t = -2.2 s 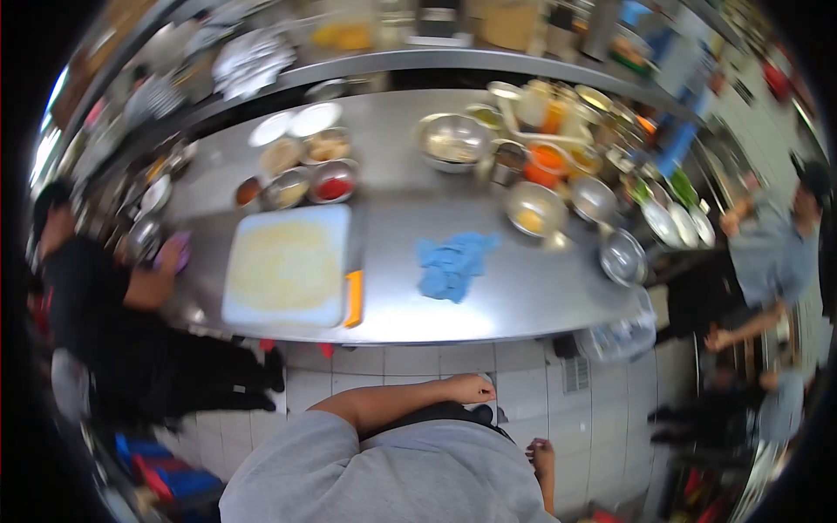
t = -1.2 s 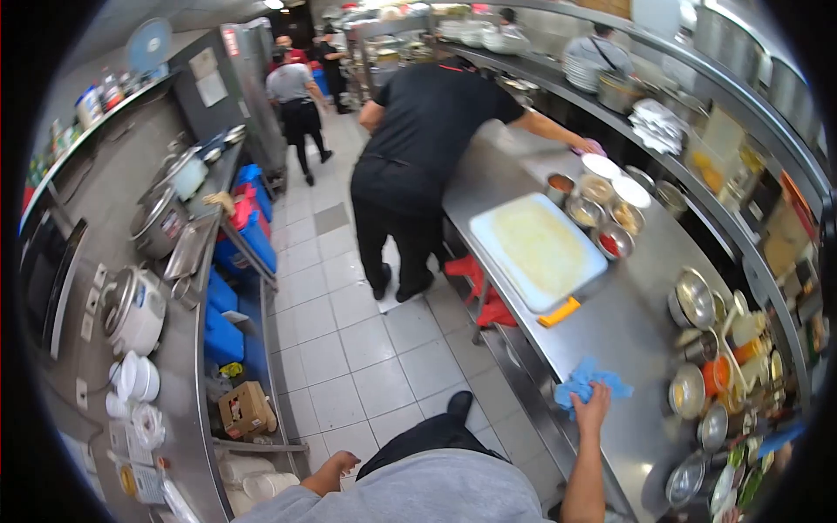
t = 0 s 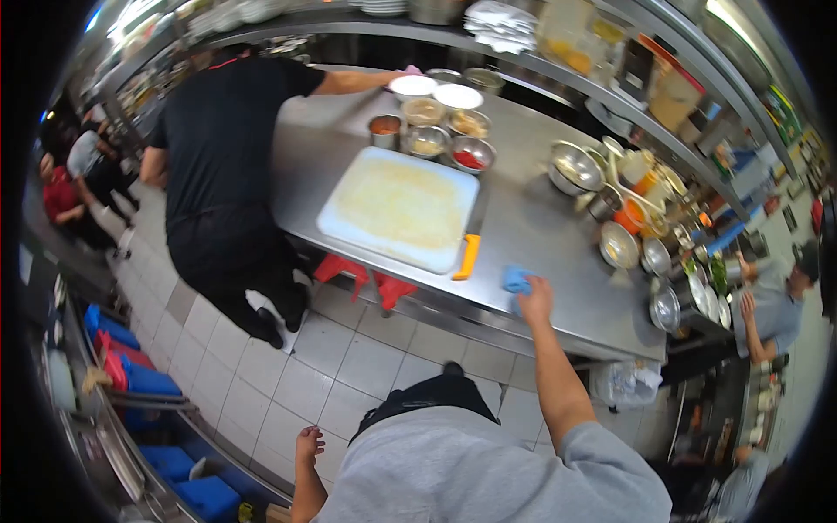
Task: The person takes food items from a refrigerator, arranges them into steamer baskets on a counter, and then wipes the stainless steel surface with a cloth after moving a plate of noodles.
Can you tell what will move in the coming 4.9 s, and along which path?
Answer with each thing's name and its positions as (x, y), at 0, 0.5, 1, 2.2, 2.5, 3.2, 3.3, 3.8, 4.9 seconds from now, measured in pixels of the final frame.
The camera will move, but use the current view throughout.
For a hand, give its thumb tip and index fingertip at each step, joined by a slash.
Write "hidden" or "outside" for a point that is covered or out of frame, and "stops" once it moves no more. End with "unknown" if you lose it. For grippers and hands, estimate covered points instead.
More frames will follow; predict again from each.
blue cleaning cloth: (518, 281) (561, 250) (451, 180) (397, 185) (386, 267) (527, 265) (529, 265) (526, 268) (522, 268)
left hand: (317, 428)/(318, 429) (331, 441)/(330, 441) (356, 402)/(354, 402) (382, 444)/(380, 445) (389, 458)/(390, 460) (381, 483)/(381, 483) (387, 478)/(386, 477) (406, 467)/(405, 469) (438, 422)/(435, 424)
right hand: (519, 295)/(528, 279) (552, 248)/(568, 240) (458, 169)/(456, 162) (396, 194)/(391, 180) (401, 253)/(386, 244) (523, 279)/(537, 253) (516, 284)/(531, 261) (518, 292)/(528, 267) (532, 285)/(531, 267)

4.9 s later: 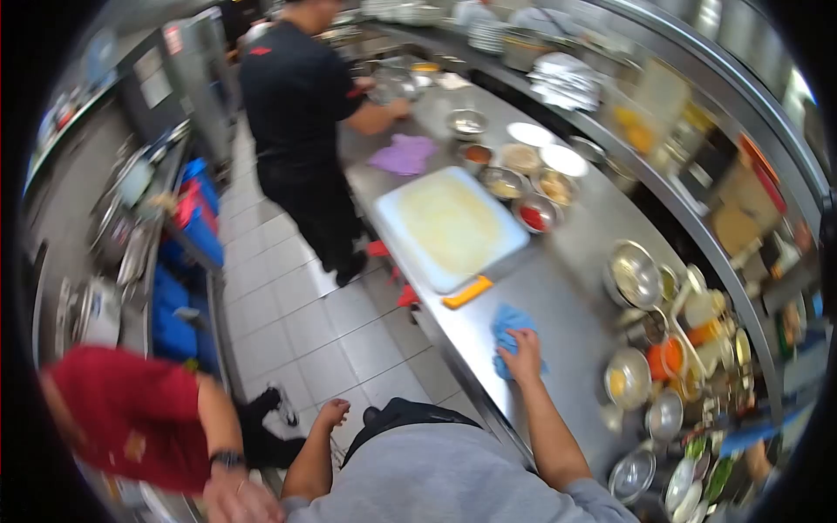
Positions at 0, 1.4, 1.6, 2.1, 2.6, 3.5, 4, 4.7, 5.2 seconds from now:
blue cleaning cloth: (514, 337) (545, 366) stops
left hand: (351, 404)/(350, 405) (519, 376)/(544, 365) (513, 373)/(536, 363) (530, 377)/(542, 364) stops
right hand: (500, 351)/(511, 334) (537, 441)/(560, 444) (537, 443)/(559, 446) (491, 486)/(491, 489) (482, 487)/(482, 488) (463, 506)/(461, 507) (466, 498)/(466, 500) (460, 493)/(460, 494) (473, 492)/(473, 493)

